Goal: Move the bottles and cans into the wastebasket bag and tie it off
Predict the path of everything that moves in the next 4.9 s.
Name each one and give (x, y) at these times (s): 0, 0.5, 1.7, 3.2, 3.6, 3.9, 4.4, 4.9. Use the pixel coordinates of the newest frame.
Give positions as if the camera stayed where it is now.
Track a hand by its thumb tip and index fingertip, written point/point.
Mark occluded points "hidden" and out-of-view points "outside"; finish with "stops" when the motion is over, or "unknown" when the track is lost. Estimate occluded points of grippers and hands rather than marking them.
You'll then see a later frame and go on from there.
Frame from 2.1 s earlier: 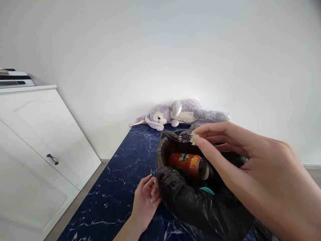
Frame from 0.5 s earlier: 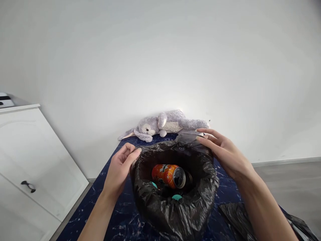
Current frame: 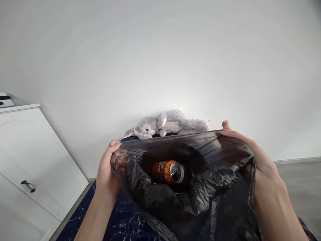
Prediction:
black trash bag with cans and bottles: (183, 184) (178, 182) (174, 184) (182, 184) (177, 180) (169, 171) (170, 168) (170, 185)
right hand: (219, 131)/(221, 124) (214, 127)/(215, 122) (213, 131)/(212, 124) unknown

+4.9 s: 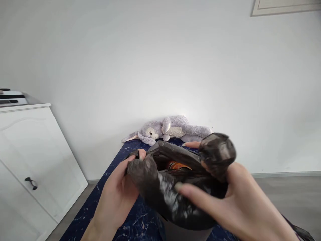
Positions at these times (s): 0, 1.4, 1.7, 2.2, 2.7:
black trash bag with cans and bottles: (181, 184) (182, 192) (182, 190) (182, 201) (170, 218)
right hand: (182, 180)/(183, 150) (195, 159)/(196, 170) (235, 133)/(235, 156) (201, 160)/(204, 187) (187, 200)/(184, 215)

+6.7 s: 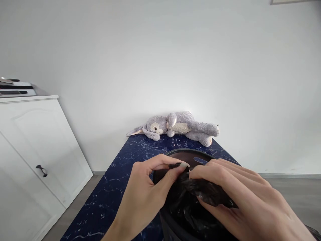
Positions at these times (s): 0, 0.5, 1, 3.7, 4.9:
black trash bag with cans and bottles: (193, 204) (187, 198) (183, 193) (231, 171) (238, 172)
mauve plastic wastebasket: (198, 204) (198, 204) (198, 204) (160, 169) (158, 167)
left hand: (182, 163)/(189, 163) (159, 145)/(159, 150) (155, 142)/(152, 145) (143, 154)/(146, 137) (188, 235)/outside
right hand: (201, 187)/(193, 187) (210, 183)/(204, 179) (222, 176)/(220, 178) (257, 161)/(256, 172) (198, 196)/(193, 201)

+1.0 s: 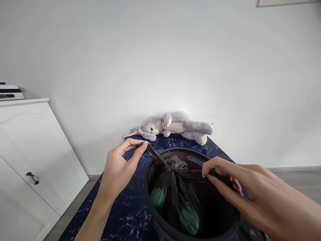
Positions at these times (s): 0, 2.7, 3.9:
black trash bag with cans and bottles: (177, 194) (226, 169) (231, 170)
mauve plastic wastebasket: (191, 204) (156, 171) (154, 169)
left hand: (148, 144)/(146, 148) (137, 156)/(139, 139) (184, 236)/outside
right hand: (213, 176)/(210, 177) (249, 158)/(249, 169) (193, 196)/(189, 201)

